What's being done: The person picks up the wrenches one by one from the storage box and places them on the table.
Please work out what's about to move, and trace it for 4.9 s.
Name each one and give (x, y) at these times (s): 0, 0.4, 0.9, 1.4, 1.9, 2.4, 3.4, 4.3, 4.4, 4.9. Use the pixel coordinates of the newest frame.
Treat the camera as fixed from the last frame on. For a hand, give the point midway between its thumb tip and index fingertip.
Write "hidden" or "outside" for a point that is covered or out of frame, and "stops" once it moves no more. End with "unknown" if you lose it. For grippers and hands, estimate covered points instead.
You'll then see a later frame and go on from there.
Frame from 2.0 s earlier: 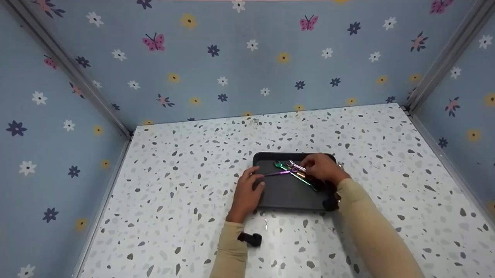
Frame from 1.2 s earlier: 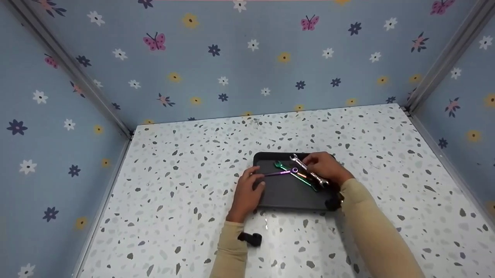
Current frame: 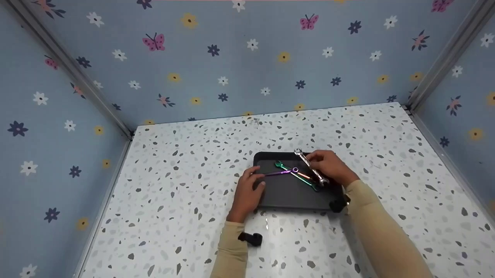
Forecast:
large silver open-end wrench: (311, 168) (312, 167) (314, 167) (314, 167) (317, 167) (320, 167) (323, 168) (330, 168) (331, 168) (339, 170)
right hand: (302, 160) (303, 159) (305, 158) (304, 157) (308, 158) (312, 158) (315, 158) (322, 158) (323, 158) (330, 158)

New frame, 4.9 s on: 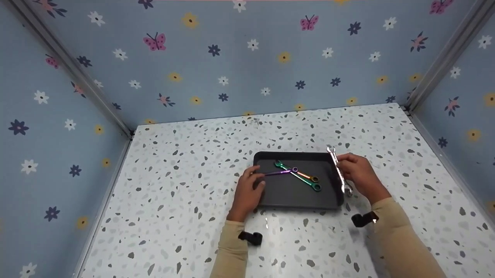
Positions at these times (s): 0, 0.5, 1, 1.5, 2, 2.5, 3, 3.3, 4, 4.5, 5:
large silver open-end wrench: (339, 170) (346, 171) (351, 172) (356, 173) (360, 175) (360, 175) (361, 176) (359, 177) (355, 179) stops
right hand: (330, 158) (337, 159) (343, 160) (347, 162) (353, 162) (352, 165) (353, 166) (351, 166) (348, 167) (353, 164) (354, 162)

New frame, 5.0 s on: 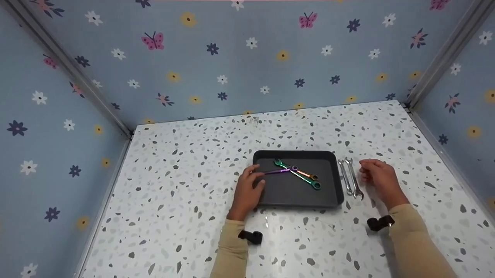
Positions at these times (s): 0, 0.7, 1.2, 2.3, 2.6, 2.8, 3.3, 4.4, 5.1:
right hand: (354, 160) (340, 152) (328, 151) (309, 144) (305, 145) (301, 146) (292, 150) (278, 157) (275, 161)

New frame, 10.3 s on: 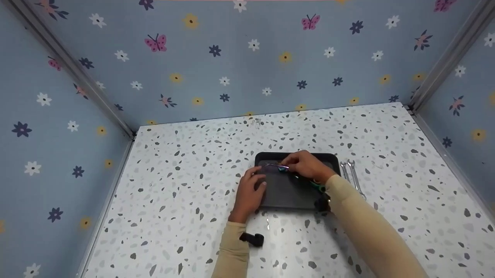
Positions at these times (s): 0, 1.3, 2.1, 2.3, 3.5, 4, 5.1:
purple combination wrench: (282, 167) (292, 163) (293, 165) (294, 166) (313, 162) (319, 160) (334, 159)
right hand: (278, 163) (291, 162) (294, 163) (296, 164) (311, 160) (316, 159) (328, 157)

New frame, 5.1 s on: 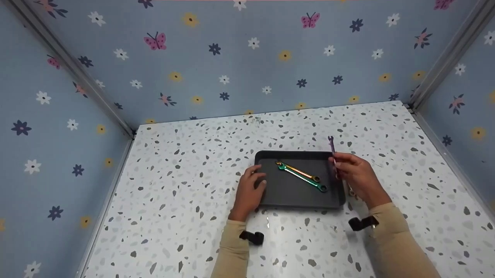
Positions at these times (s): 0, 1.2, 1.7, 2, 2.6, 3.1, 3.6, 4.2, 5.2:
purple combination wrench: (334, 158) (352, 164) (357, 168) (360, 170) (367, 173) (368, 176) (368, 177) (367, 178) (366, 181)
right hand: (328, 155) (346, 162) (350, 164) (353, 165) (359, 168) (361, 168) (362, 170) stops

